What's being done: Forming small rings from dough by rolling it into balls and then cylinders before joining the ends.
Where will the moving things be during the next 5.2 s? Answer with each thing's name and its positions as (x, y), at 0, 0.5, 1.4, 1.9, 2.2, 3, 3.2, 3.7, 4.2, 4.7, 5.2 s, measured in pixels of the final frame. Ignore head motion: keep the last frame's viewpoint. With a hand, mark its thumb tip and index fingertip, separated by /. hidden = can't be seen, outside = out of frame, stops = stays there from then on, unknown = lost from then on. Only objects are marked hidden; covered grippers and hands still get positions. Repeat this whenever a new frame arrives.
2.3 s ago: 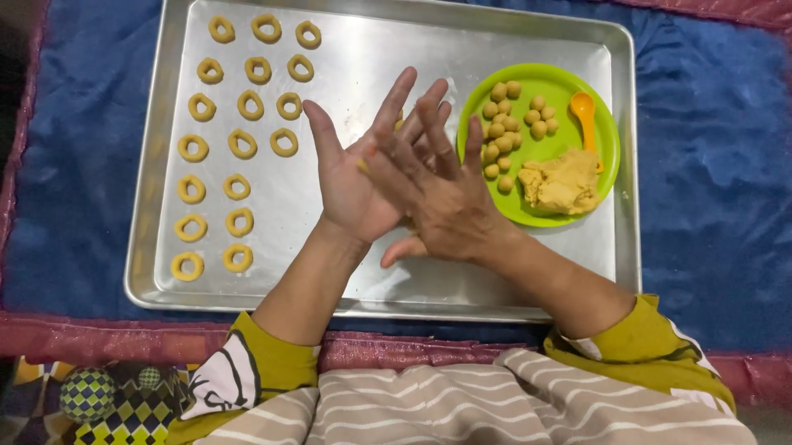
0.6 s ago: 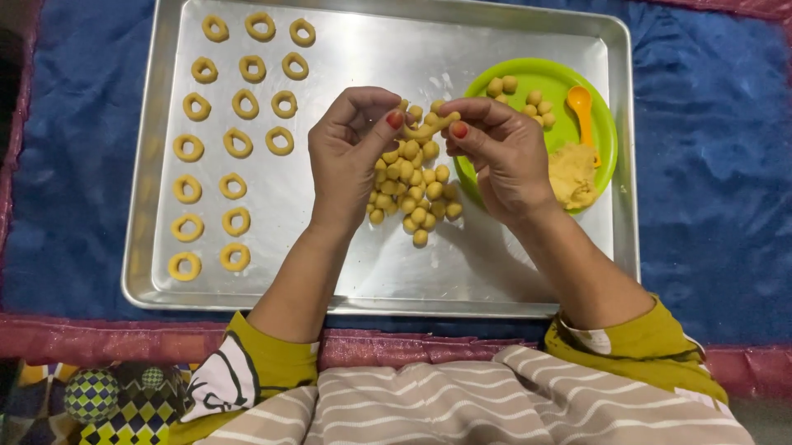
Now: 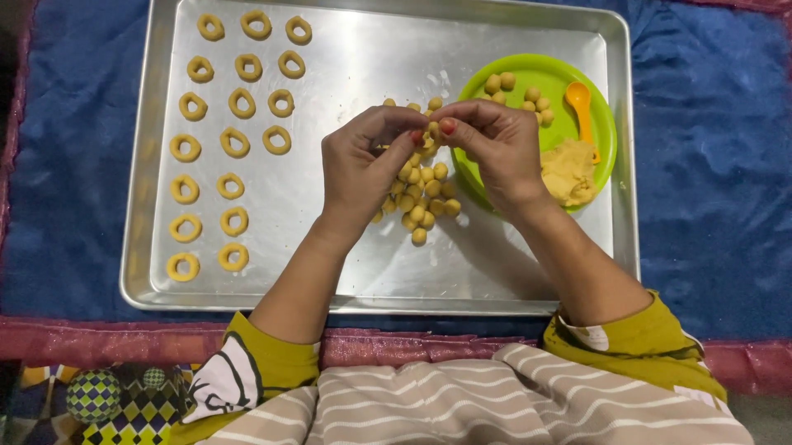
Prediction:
yellow dough piece: (428, 136) (417, 140) (288, 181) (282, 167) stops
yellow dough piece: hidden hidden hidden hidden hidden (407, 155) (414, 153) (380, 158) hidden hidden hidden
left hand: (420, 132)/(427, 122) (413, 140)/(419, 123) (285, 226)/(243, 193) (291, 227)/(255, 184) (326, 195)/(291, 142) (387, 100)/(424, 69) (364, 110)/(402, 67) (304, 95)/(373, 55) (303, 103)/(383, 43) (289, 101)/(379, 44) (292, 98)/(390, 44)
right hand: (438, 122)/(435, 112) (410, 132)/(415, 125) (294, 164)/(293, 164) (331, 149)/(323, 154) (374, 195)/(355, 181) (408, 163)/(413, 146) (400, 162)/(405, 141) (375, 227)/(379, 136) (376, 275)/(368, 158) (363, 241)/(378, 135) (370, 247)/(375, 138)

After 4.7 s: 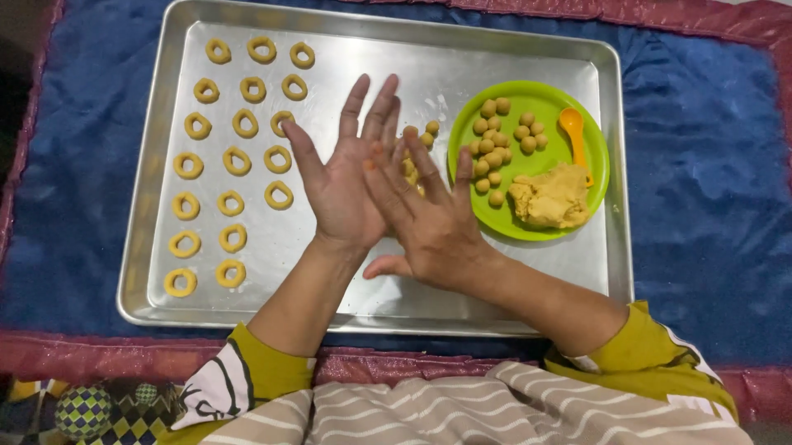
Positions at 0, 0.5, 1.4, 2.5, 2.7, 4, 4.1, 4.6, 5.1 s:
yellow dough piece: hidden hidden hidden hidden (364, 175) hidden hidden (393, 175) (380, 170)
left hand: (280, 137)/(368, 80) (283, 134)/(380, 79) (297, 125)/(395, 83) (278, 118)/(379, 76) (286, 122)/(393, 85) (317, 124)/(415, 94) (311, 121)/(411, 89) (316, 120)/(419, 94) (306, 118)/(412, 88)
right hand: (355, 268)/(369, 165) (362, 275)/(366, 168) (350, 270)/(357, 164) (355, 299)/(334, 187) (363, 265)/(356, 152) (381, 280)/(367, 172) (372, 271)/(361, 169) (377, 254)/(387, 139) (378, 254)/(374, 142)

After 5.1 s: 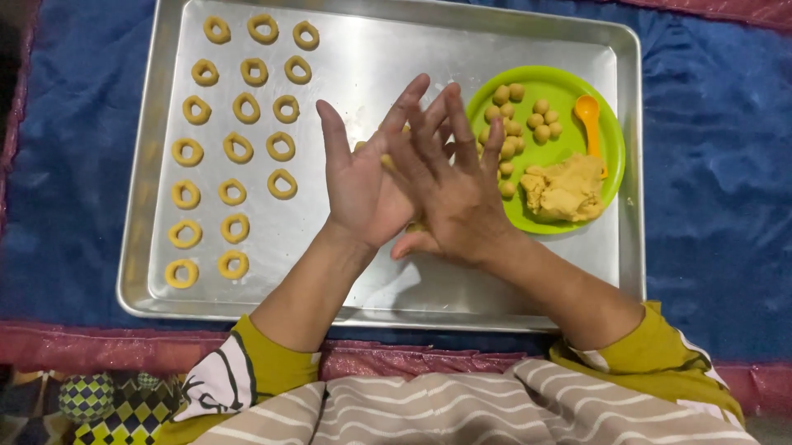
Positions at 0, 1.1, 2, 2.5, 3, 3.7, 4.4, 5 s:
yellow dough piece: (391, 164) (406, 172) hidden hidden (395, 171) stops
left hand: (317, 108)/(427, 80) (318, 111)/(426, 85) (308, 107)/(411, 76) (315, 109)/(419, 82) stops
right hand: (387, 251)/(385, 135) (385, 240)/(403, 121) (365, 279)/(352, 175) (368, 290)/(359, 180) (376, 249)/(390, 133) (368, 279)/(361, 168) (381, 243)/(394, 127) (381, 247)/(392, 133)

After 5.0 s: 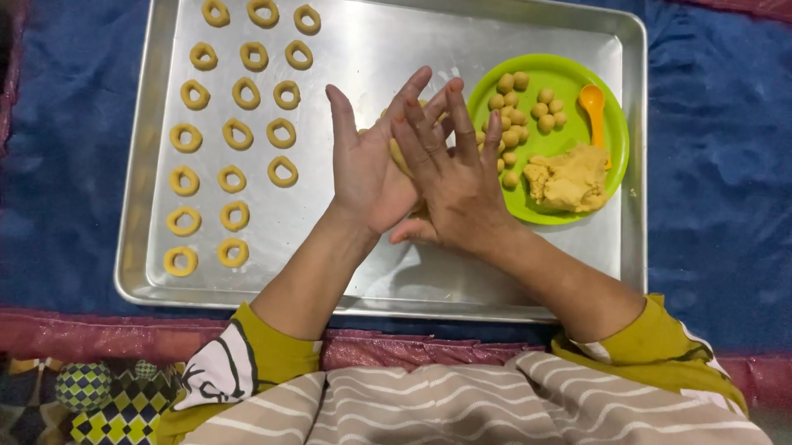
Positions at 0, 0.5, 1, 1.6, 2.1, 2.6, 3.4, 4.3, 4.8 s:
yellow dough piece: (401, 158) (410, 162) (419, 166) (471, 125) (431, 118) (441, 135) (424, 147) (295, 204) (288, 210)
left hand: (327, 90)/(428, 72) (323, 90)/(434, 66) (330, 88)/(438, 72) (463, 143)/(470, 138) (421, 100)/(404, 73) (437, 122)/(434, 92) (435, 137)/(450, 125) (269, 162)/(253, 145) (267, 167)/(245, 153)
right hand: (384, 235)/(397, 120) (386, 259)/(376, 144) (404, 212)/(413, 102) (478, 116)/(459, 102) (460, 133)/(458, 124) (465, 120)/(459, 104) (442, 129)/(448, 115) (308, 191)/(304, 185) (329, 177)/(309, 174)

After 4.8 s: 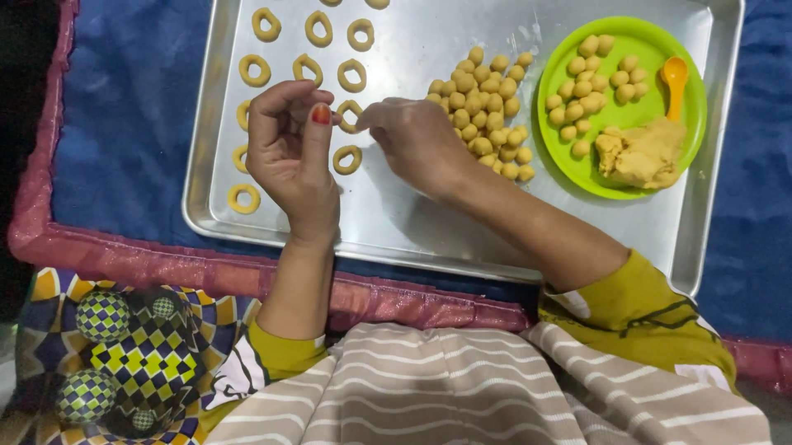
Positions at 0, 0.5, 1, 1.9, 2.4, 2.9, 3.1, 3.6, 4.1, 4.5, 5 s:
left hand: (325, 107)/(306, 88) (444, 108)/(436, 61) (454, 40)/(446, 2) (346, 11)/outside (343, 17)/outside (329, 27)/outside (318, 23)/outside (338, 20)/outside (343, 21)/outside (360, 25)/outside (357, 20)/outside
right hand: (378, 130)/(359, 126) (436, 159)/(427, 143) (433, 159)/(429, 151) (397, 216)/(400, 106) (404, 200)/(420, 79) (411, 194)/(419, 81) (403, 230)/(400, 118) (418, 196)/(425, 81) (410, 172)/(441, 51) (408, 208)/(426, 75) (413, 181)/(440, 44)

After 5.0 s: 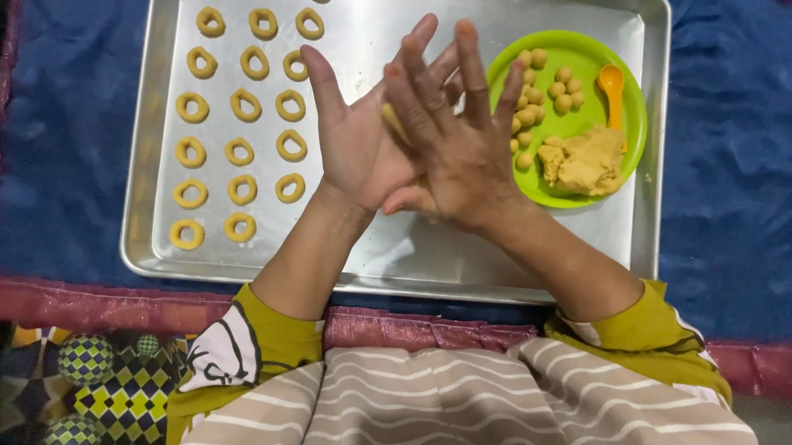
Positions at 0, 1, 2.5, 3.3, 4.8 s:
left hand: (301, 57)/(432, 25) (323, 57)/(453, 34) (292, 55)/(419, 13) (293, 58)/(423, 12) (298, 58)/(423, 17)
right hand: (373, 208)/(387, 75) (378, 203)/(399, 69) (368, 248)/(350, 139) (377, 201)/(390, 75) (371, 262)/(347, 154)

